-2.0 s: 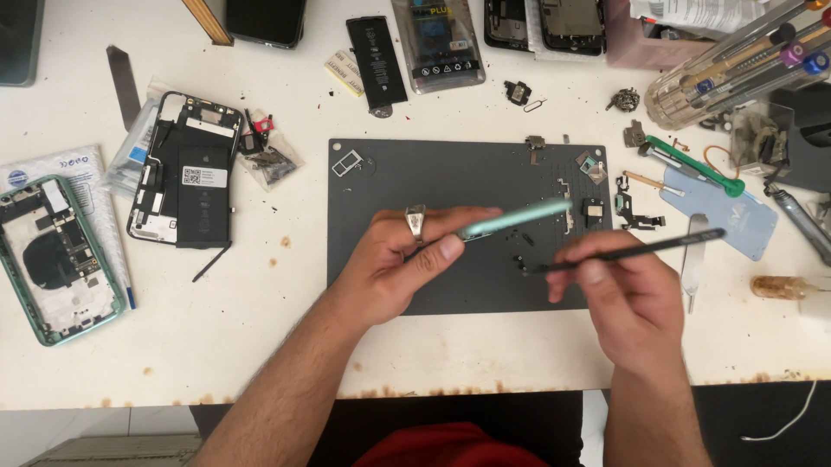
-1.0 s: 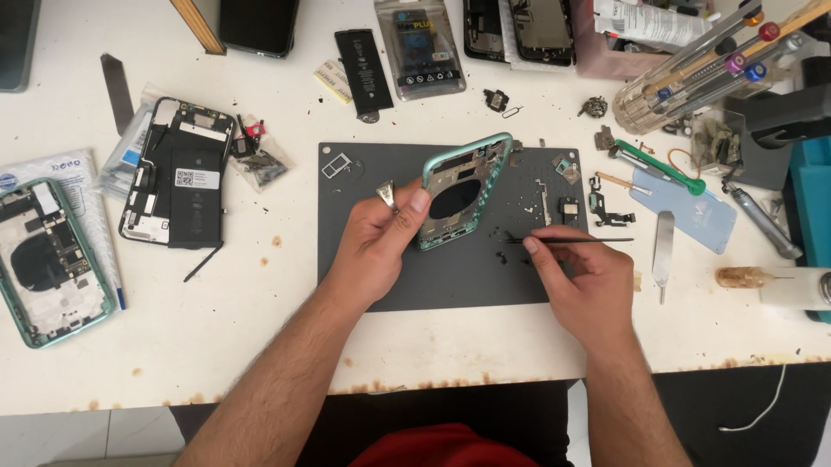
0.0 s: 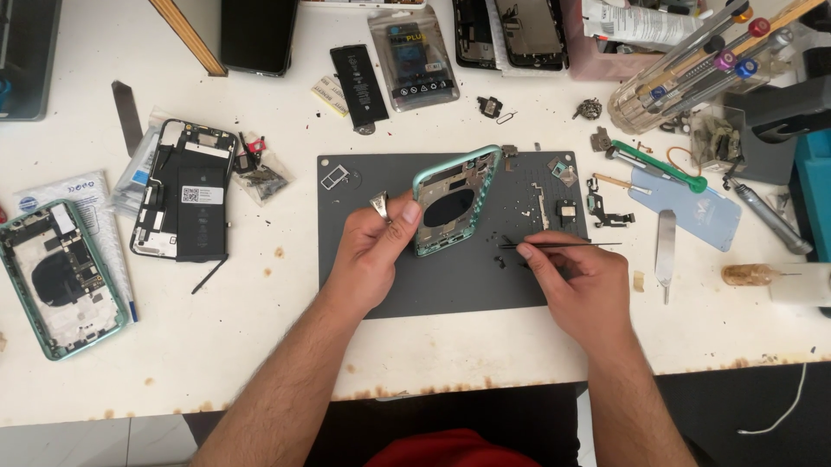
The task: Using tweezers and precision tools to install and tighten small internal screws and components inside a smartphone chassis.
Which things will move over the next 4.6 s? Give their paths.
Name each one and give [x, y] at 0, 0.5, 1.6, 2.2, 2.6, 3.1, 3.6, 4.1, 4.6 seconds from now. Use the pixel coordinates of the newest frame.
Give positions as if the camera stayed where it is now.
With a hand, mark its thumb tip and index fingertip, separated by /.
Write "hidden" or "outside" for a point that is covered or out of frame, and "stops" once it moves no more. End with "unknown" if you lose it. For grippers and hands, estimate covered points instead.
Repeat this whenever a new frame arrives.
black tweezers: [560, 244] [557, 259] [543, 272] [561, 257] [558, 246] [558, 242] [547, 264] [556, 251] [552, 239]
left hand: [435, 224]/[443, 216] [430, 219]/[434, 216] [425, 217]/[417, 224] [421, 214]/[407, 228] [421, 212]/[402, 229] [420, 211]/[396, 234] [417, 207]/[389, 236] [412, 208]/[381, 242] [410, 207]/[378, 247]
right hand: [524, 248]/[527, 244] [522, 255]/[528, 246] [515, 265]/[516, 258] [526, 257]/[526, 243] [523, 254]/[521, 240] [523, 251]/[520, 240] [509, 262]/[507, 251] [524, 260]/[516, 242] [525, 255]/[512, 239]

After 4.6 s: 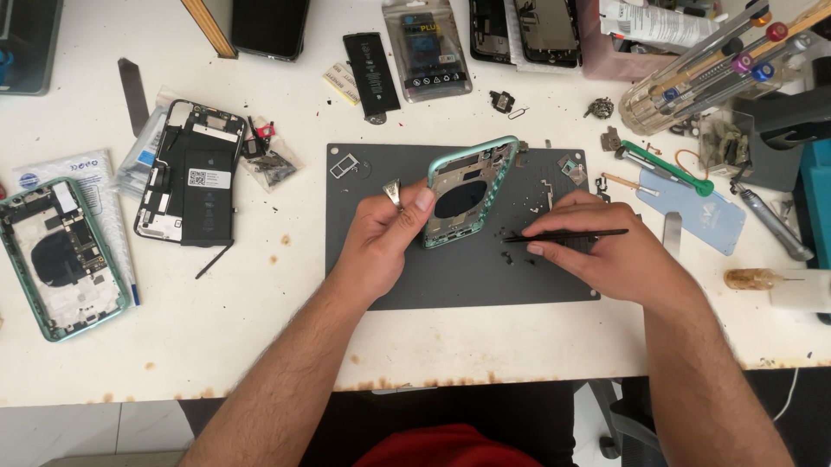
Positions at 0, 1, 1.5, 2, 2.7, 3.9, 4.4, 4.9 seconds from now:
black tweezers: [565, 235] [555, 239] [525, 262] [509, 272] [500, 284] [489, 296] [495, 295] [505, 273]
left hand: [427, 196]/[392, 235] [430, 201]/[444, 189] [417, 212]/[450, 187] [421, 218]/[451, 192] [411, 224]/[450, 196] [417, 221]/[449, 193] stops
right hand: [536, 250]/[524, 233] [514, 251]/[512, 239] [483, 265]/[483, 251] [469, 268]/[472, 256] [463, 275]/[468, 261] [457, 281]/[455, 272] [463, 280]/[464, 270] [470, 270]/[470, 257]

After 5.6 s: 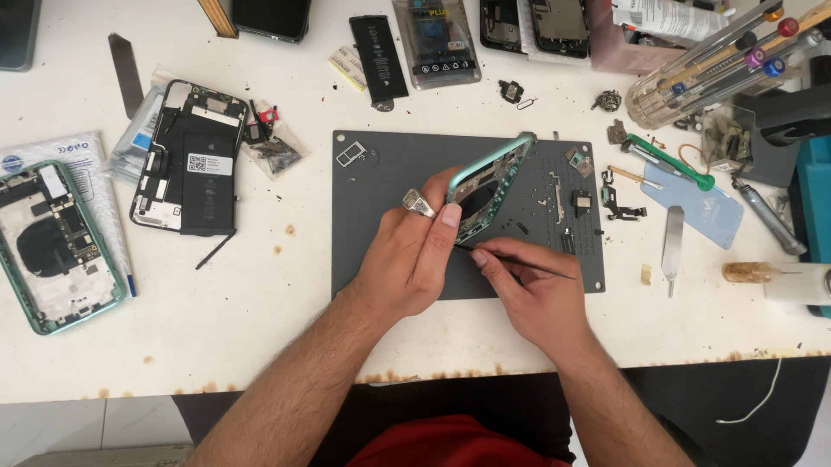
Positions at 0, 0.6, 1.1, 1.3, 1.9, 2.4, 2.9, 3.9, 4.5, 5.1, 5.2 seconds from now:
mint green phone chassis: [490, 191] [490, 195] [513, 205] [512, 205] [510, 203] [504, 198] [491, 192] [481, 187] [484, 189] [502, 193] [502, 191]
black tweezers: [514, 261] [526, 254] [525, 257] [518, 258] [520, 252] [557, 254] [580, 252] [571, 261] [564, 274] [508, 283] [507, 283]
left hand: [443, 208]/[472, 181] [447, 208]/[479, 181] [463, 219]/[499, 197] [464, 218]/[498, 197] [463, 219]/[498, 198] [458, 214]/[493, 190] [447, 203]/[483, 181] [433, 199]/[463, 176] [440, 198]/[472, 176] [459, 213]/[487, 184] [459, 214]/[487, 185]
right hand: [479, 257]/[478, 247] [486, 252]/[487, 244] [480, 255]/[479, 242] [474, 253]/[470, 239] [472, 249]/[468, 239] [513, 252]/[513, 239] [555, 246]/[560, 234] [539, 248]/[537, 238] [529, 257]/[525, 251] [470, 266]/[462, 262] [469, 267]/[462, 263]

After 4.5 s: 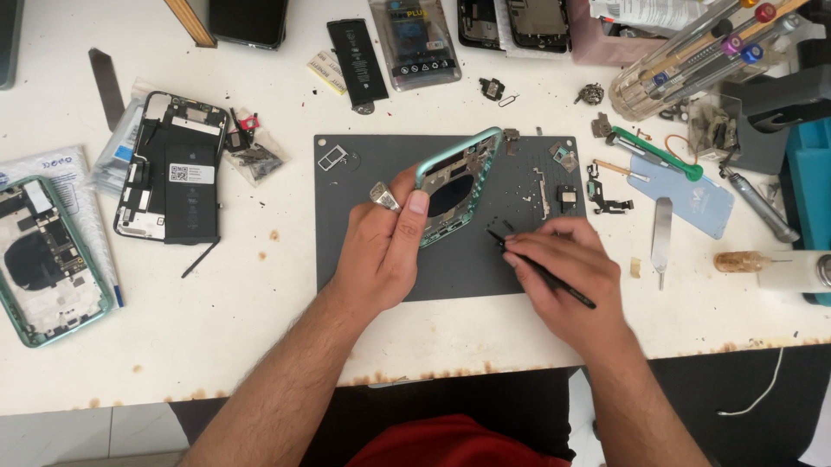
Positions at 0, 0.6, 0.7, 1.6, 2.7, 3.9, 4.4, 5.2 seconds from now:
black tweezers: [541, 270] [484, 281] [483, 281] [481, 280] [545, 235] [564, 233] [556, 235] [489, 241]
left hand: [411, 198]/[444, 175] [429, 213]/[457, 183] [429, 214]/[457, 184] [428, 210]/[454, 178] [402, 196]/[430, 167] [401, 195]/[424, 166] [418, 200]/[431, 166] [397, 190]/[439, 172]
right hand: [507, 254]/[502, 248] [447, 265]/[438, 262] [446, 266]/[438, 262] [446, 266]/[435, 257] [520, 230]/[518, 219] [545, 239]/[535, 226] [544, 239]/[530, 226] [459, 245]/[453, 236]

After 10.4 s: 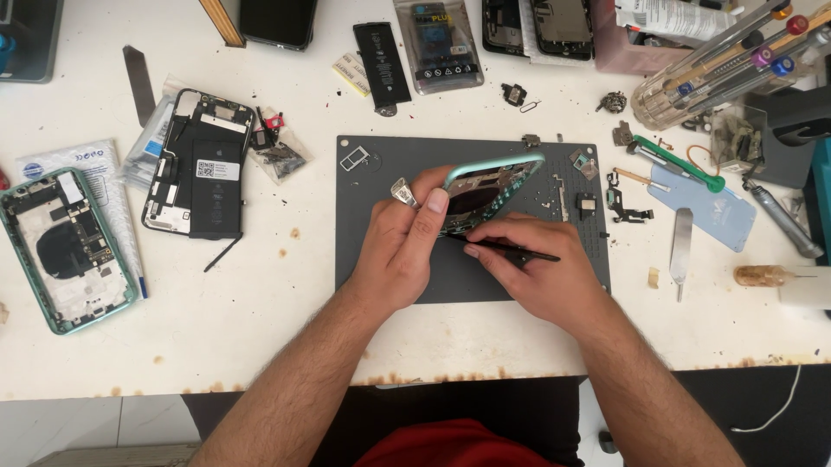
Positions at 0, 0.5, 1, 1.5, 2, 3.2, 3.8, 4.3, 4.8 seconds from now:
mint green phone chassis: [488, 193] [488, 194] [488, 193] [481, 192] [479, 191] [481, 193] [471, 188] stops
black tweezers: [505, 248] [506, 244] [507, 249] [504, 251] [506, 251] [494, 263] [499, 256] stops
left hand: [428, 195]/[466, 179] [426, 196]/[465, 180] [426, 195]/[465, 181] [426, 193]/[463, 180] [424, 193]/[463, 182] [429, 199]/[464, 188] [423, 238]/[440, 231] [425, 236]/[423, 241] [432, 229]/[431, 234]
right hand: [473, 246]/[467, 235] [474, 247]/[470, 233] [471, 245]/[465, 236] [470, 249]/[464, 242] [473, 249]/[467, 242] [469, 253]/[450, 251] [475, 255]/[456, 249] [484, 253]/[465, 247] [483, 255]/[464, 248]

